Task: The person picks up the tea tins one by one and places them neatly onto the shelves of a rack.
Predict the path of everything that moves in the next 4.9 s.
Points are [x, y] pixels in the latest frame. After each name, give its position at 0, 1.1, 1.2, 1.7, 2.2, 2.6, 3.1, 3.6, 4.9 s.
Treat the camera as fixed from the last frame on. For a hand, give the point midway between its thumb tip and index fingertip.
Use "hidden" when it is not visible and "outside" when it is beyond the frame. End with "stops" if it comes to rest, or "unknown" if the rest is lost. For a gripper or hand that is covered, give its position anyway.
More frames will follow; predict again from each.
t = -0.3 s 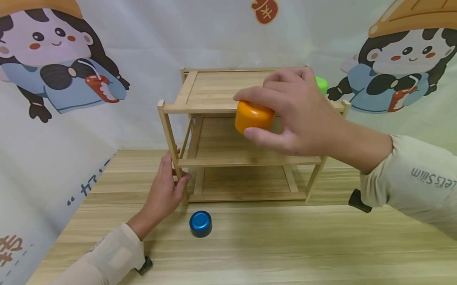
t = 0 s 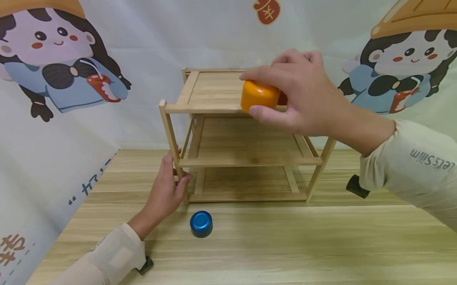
orange tea tin: [260, 97] [254, 83] [254, 83] [250, 90] stops
right hand: [241, 99] [235, 84] [234, 85] [232, 91] [233, 93] [233, 93] [233, 83] [251, 69] [222, 175]

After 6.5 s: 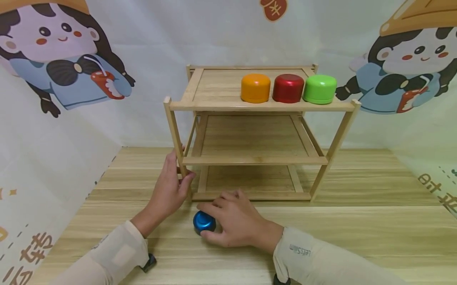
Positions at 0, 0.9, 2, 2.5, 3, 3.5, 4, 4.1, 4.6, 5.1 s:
blue tea tin: [204, 222] [205, 223] [205, 223] [210, 225] [211, 224] [210, 213] [209, 174] [209, 165] [217, 122] [218, 91]
right hand: [196, 215] [193, 218] [193, 219] [198, 220] [197, 218] [196, 207] [194, 170] [194, 162] [199, 122] [200, 93]

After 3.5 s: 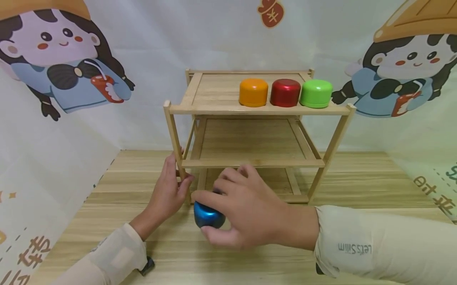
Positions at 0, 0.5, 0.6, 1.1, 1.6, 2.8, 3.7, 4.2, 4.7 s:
blue tea tin: [209, 215] [208, 176] [208, 167] [216, 125] [217, 94] stops
right hand: [195, 209] [193, 172] [193, 164] [198, 125] [200, 97] [200, 92] [202, 83] [248, 56] [311, 56]

